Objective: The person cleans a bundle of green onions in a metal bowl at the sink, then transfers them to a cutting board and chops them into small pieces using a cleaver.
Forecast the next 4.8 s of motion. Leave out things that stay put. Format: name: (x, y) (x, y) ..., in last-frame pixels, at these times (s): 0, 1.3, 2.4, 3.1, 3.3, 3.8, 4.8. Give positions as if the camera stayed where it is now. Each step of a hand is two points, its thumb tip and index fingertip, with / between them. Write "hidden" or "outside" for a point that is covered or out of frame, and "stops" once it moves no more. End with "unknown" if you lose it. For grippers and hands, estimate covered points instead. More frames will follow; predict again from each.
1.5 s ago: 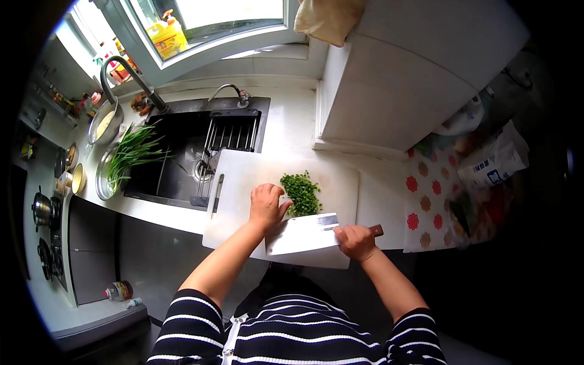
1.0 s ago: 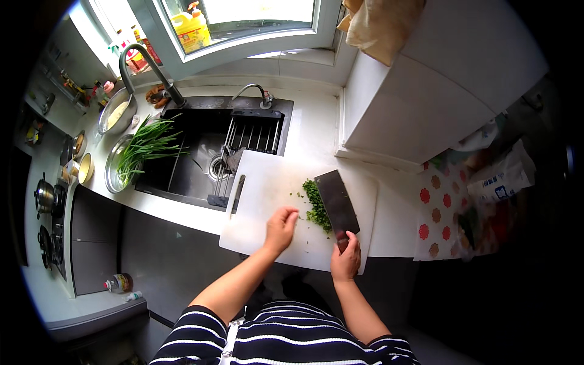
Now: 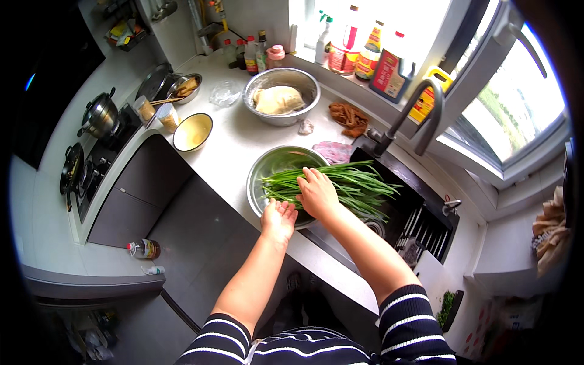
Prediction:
bunch of green onions: (328, 185) (321, 189) (305, 175) (401, 186) (454, 219) (486, 273) (473, 296)
left hand: (271, 197)/(280, 199) (267, 197)/(279, 202) (267, 147)/(268, 152) (409, 134)/(411, 156) (500, 206)/(498, 224) (515, 255)/(511, 261) (498, 305)/(498, 301)
right hand: (298, 197)/(302, 180) (290, 193)/(289, 187) (307, 182)/(304, 150) (440, 235)/(451, 222) (458, 276)/(468, 271) (421, 307)/(427, 297) (456, 334)/(488, 301)

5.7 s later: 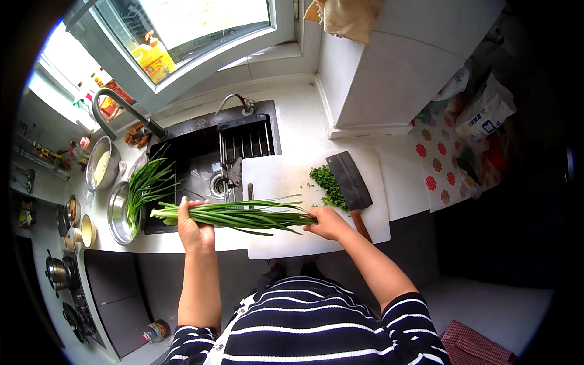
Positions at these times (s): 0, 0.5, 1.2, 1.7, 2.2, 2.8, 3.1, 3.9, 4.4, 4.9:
cleaver with wooden handle: (350, 186) (350, 186) (358, 185) (368, 174) (309, 216) (291, 246) (287, 246) (281, 225) (318, 192) (341, 211)
bunch of green onions: (233, 216) (219, 227) (221, 220) (247, 206) (279, 240) (279, 228) (279, 230) (261, 273) (274, 214) (286, 212)
left hand: (182, 198)/(187, 204) (144, 221)/(155, 227) (152, 216)/(162, 222) (195, 225)/(203, 224) (250, 277)/(256, 271) (262, 270)/(267, 260) (267, 272)/(271, 263) (242, 278)/(245, 275) (272, 215)/(271, 209) (283, 224)/(283, 222)
right hand: (305, 227)/(307, 220) (340, 223)/(341, 214) (365, 218)/(371, 196) (371, 210)/(373, 202) (342, 237)/(337, 228) (326, 254)/(321, 247) (321, 250)/(322, 245) (317, 237)/(318, 236) (343, 221)/(345, 221) (339, 248)/(340, 251)

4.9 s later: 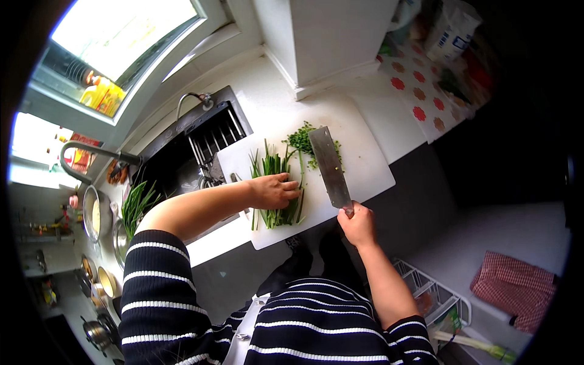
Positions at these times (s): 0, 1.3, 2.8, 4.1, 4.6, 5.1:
cleaver with wooden handle: (330, 170) (323, 179) (301, 156) (297, 168) (295, 164) (293, 165)
bunch of green onions: (276, 190) (281, 188) (274, 205) (284, 203) stops
left hand: (278, 203)/(277, 201) (285, 211)/(299, 218) (288, 190)/(285, 184) (315, 187)/(285, 173) (309, 189)/(287, 171) (309, 190)/(282, 168)
right hand: (342, 209)/(345, 211) (333, 218)/(336, 220) (337, 176)/(339, 176) (335, 185)/(335, 180) (332, 182)/(332, 177) (329, 185)/(327, 180)

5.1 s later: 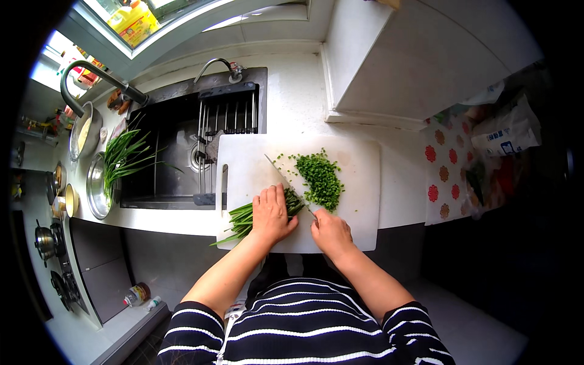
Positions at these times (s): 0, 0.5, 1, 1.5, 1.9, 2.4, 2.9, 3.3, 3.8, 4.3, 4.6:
cleaver with wooden handle: (290, 185) (289, 188) (284, 194) (279, 188) (286, 196) (288, 196) (285, 184) (284, 195) (284, 182) (285, 194) (273, 183)
left hand: (294, 215)/(278, 183) (295, 218)/(279, 186) (290, 216)/(279, 200) stops
right hand: (315, 222)/(316, 216) (314, 224)/(316, 220) (316, 230)/(316, 226) (311, 226)/(312, 220) (320, 234)/(322, 227) (321, 232)/(321, 226) (316, 221)/(315, 214) (319, 230)/(318, 223) (314, 219)/(314, 213) (318, 230)/(319, 226) (305, 218)/(304, 211)

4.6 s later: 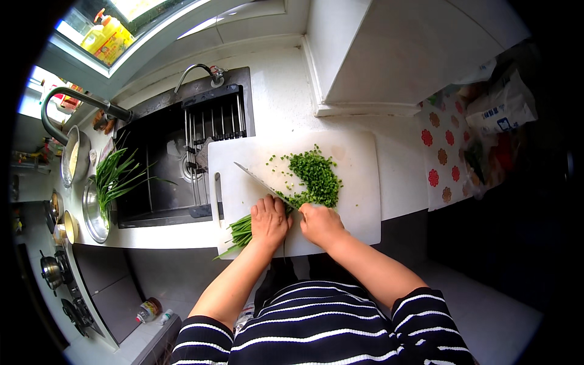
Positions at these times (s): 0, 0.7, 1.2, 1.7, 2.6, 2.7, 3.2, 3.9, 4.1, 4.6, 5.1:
cleaver with wooden handle: (267, 187) (283, 200) (290, 180) (285, 190) (283, 188) (282, 191) (282, 184) (290, 196) (287, 191) (289, 181) (295, 191)
left hand: (288, 216)/(278, 204) (290, 216)/(278, 205) (296, 208)/(283, 192) (291, 215)/(279, 194) (291, 214)/(281, 198) (290, 213)/(281, 196) (292, 214)/(282, 196) (292, 213)/(282, 197) (293, 214)/(282, 196) (296, 216)/(276, 189) (298, 218)/(281, 200)
right hand: (304, 219)/(303, 212) (321, 232)/(321, 227) (319, 212)/(321, 212) (322, 221)/(324, 221) (318, 220)/(318, 217) (319, 222)/(320, 219) (315, 218)/(317, 215) (325, 228)/(326, 225) (320, 224)/(323, 221) (321, 216)/(321, 214) (326, 226)/(325, 221)

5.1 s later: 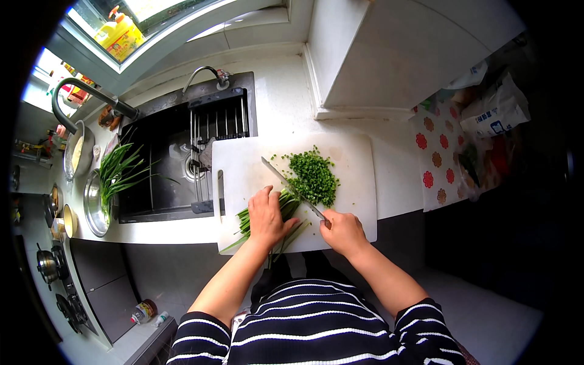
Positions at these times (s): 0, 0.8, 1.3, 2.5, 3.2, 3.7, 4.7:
cleaver with wooden handle: (294, 188) (294, 185) (280, 191) (280, 187) (275, 179) (279, 189) (276, 182)
left hand: (297, 215)/(281, 196) (290, 217)/(286, 212) (289, 215)/(287, 198) (286, 211)/(287, 203) (286, 212)/(288, 205) (285, 214)/(288, 205) (284, 214)/(286, 209)
right hand: (324, 222)/(323, 218) (321, 219)/(323, 217) (317, 222)/(317, 219) (316, 218)/(317, 217) (304, 211)/(307, 211) (314, 222)/(315, 219) (309, 214)/(310, 211)

